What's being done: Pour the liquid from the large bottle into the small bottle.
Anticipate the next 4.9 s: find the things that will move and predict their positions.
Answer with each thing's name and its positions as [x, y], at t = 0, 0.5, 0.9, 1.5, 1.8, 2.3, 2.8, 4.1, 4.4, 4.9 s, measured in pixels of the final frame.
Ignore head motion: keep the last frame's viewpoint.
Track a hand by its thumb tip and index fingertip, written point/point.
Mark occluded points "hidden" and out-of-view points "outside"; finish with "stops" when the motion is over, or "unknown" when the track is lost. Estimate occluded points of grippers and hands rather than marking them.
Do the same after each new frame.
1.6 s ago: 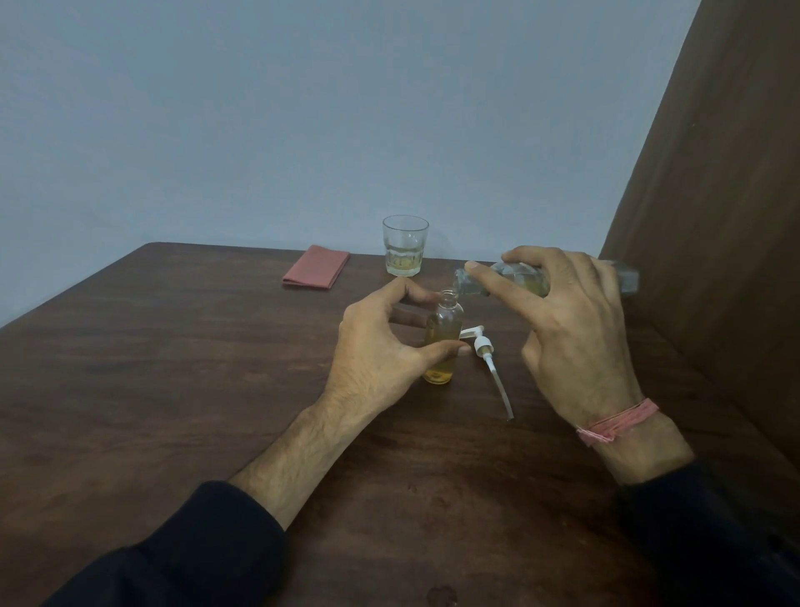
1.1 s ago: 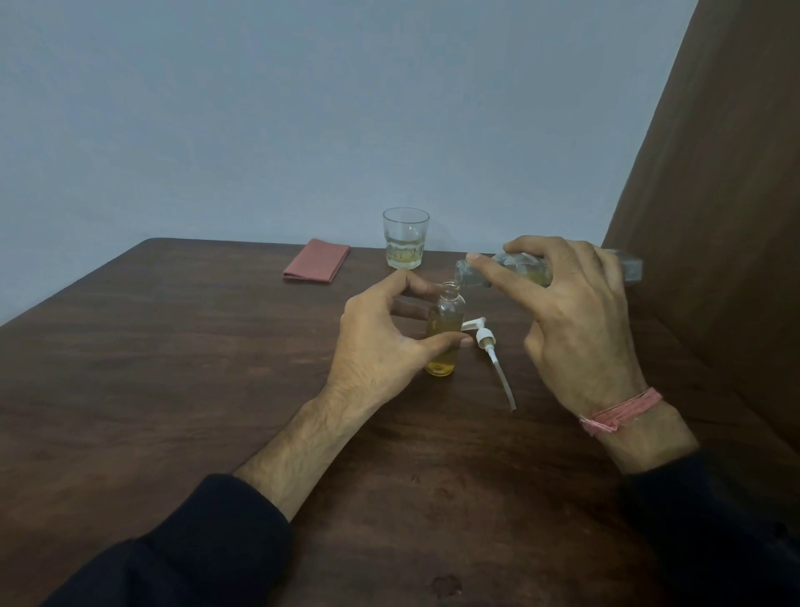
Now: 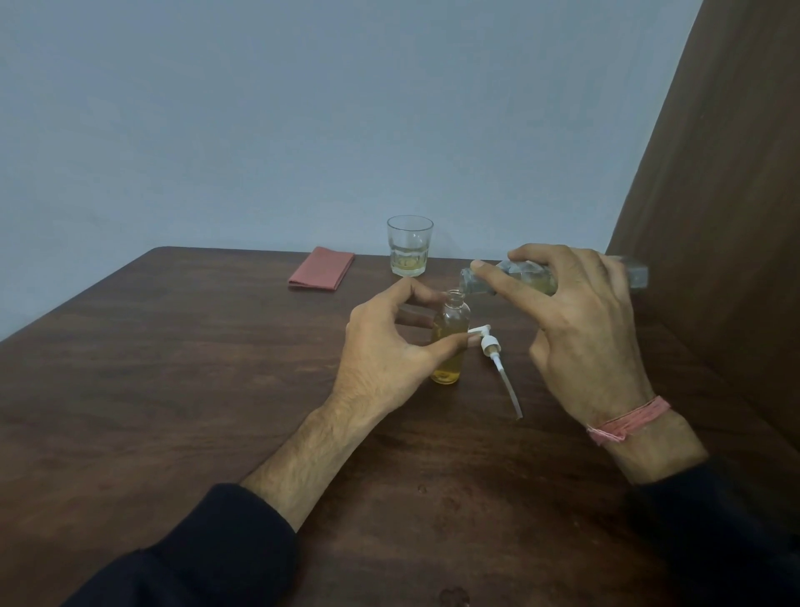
left hand: [480, 337]/[444, 305] [463, 312]/[441, 304] [460, 314]/[440, 306] [462, 315]/[442, 305] [461, 315]/[441, 306] [462, 315]/[441, 305] [463, 315]/[441, 304] [462, 315]/[441, 304] [462, 316]/[441, 297] [467, 336]/[446, 291]
right hand: [560, 323]/[497, 257] [559, 321]/[495, 257] [561, 322]/[497, 259] [562, 324]/[499, 258] [561, 322]/[499, 257] [561, 323]/[498, 258] [559, 322]/[498, 258] [559, 322]/[496, 257] [557, 323]/[499, 260] [558, 303]/[562, 230]

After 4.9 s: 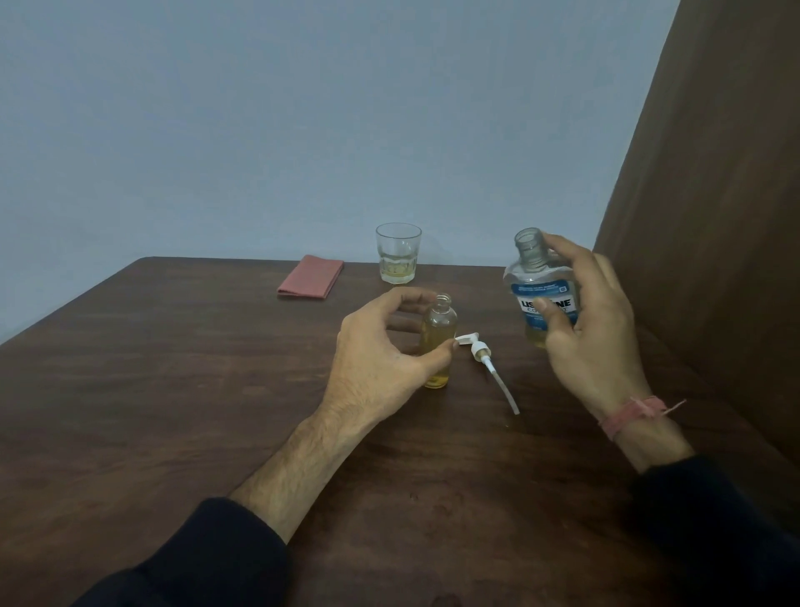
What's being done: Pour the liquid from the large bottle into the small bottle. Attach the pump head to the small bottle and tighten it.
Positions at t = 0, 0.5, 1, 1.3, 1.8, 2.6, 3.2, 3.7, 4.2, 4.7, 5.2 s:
large Listerine bottle: [544, 294] [562, 308] [550, 317] [555, 317] [556, 309] stops
white pump head with tube: [485, 358] [485, 358] [485, 358] [485, 358] [485, 358] [475, 344] [484, 361] [477, 363] [497, 286] [503, 281] [483, 287]
translucent bottle cap: hidden [576, 356] [579, 374] hidden hidden hidden outside outside hidden hidden hidden
left hand: [455, 342]/[434, 298] [448, 348]/[428, 291] [447, 353]/[429, 294] [447, 354]/[428, 294] [449, 354]/[431, 293] [447, 352]/[429, 295] [445, 351]/[433, 299] [447, 340]/[432, 295] [449, 346]/[433, 301] [451, 352]/[435, 306] [464, 361]/[450, 309]
right hand: [543, 307]/[545, 237] [554, 314]/[567, 250] [545, 321]/[553, 260] [545, 326]/[559, 253] [589, 303]/[596, 248] [481, 337]/[479, 331] [466, 355]/[463, 331] [465, 361]/[472, 345] [488, 301]/[534, 263] [490, 304]/[547, 256] [481, 307]/[508, 252]

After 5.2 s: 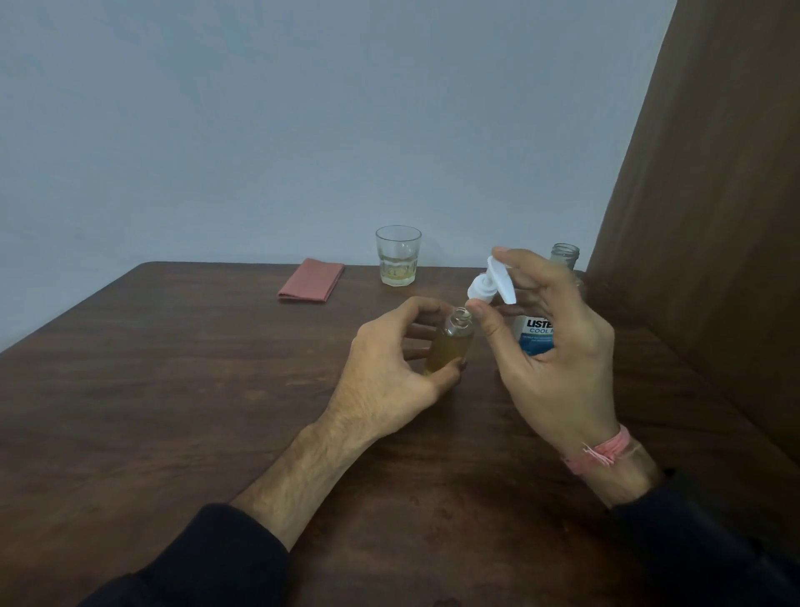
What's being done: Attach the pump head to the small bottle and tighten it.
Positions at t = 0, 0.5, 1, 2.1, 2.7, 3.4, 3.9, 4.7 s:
small clear bottle: [449, 348] [453, 350] [453, 352] [454, 355] [454, 356] [456, 360] [459, 360] [463, 356]
white pump head with tube: [482, 289] [465, 307] [463, 305] [460, 307] [460, 308] [463, 309] [467, 309] [472, 308]
left hand: [464, 363]/[450, 312] [467, 364]/[453, 311] [466, 365]/[453, 314] [467, 365]/[454, 318] [466, 365]/[454, 319] [469, 370]/[459, 324] [476, 374]/[460, 323] [481, 368]/[458, 326]
right hand: [480, 309]/[506, 254] [460, 326]/[478, 268] [465, 317]/[465, 292] [473, 313]/[461, 295] [465, 320]/[461, 295] [465, 321]/[462, 302] [463, 323]/[459, 303] [465, 321]/[470, 301]

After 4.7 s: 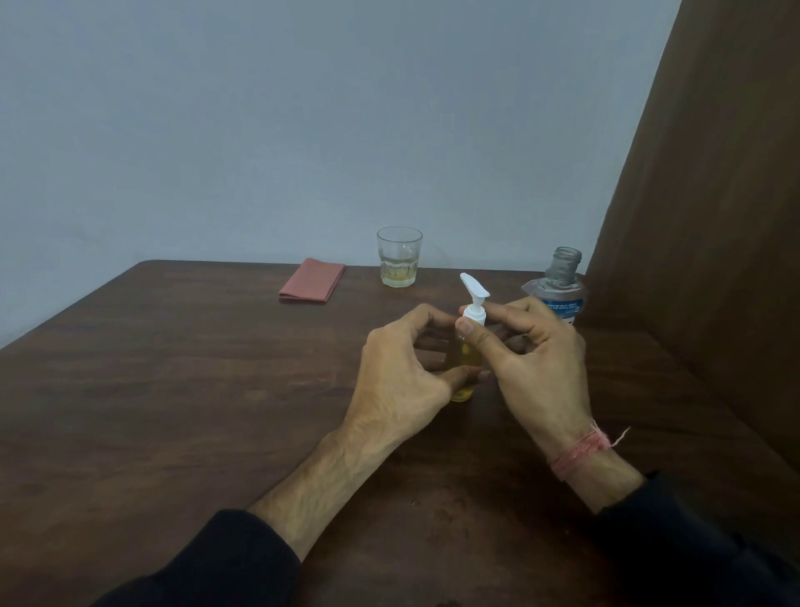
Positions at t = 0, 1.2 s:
left hand: [483, 371]/[460, 329] [490, 365]/[432, 313]
right hand: [468, 325]/[472, 304] [570, 424]/[577, 390]

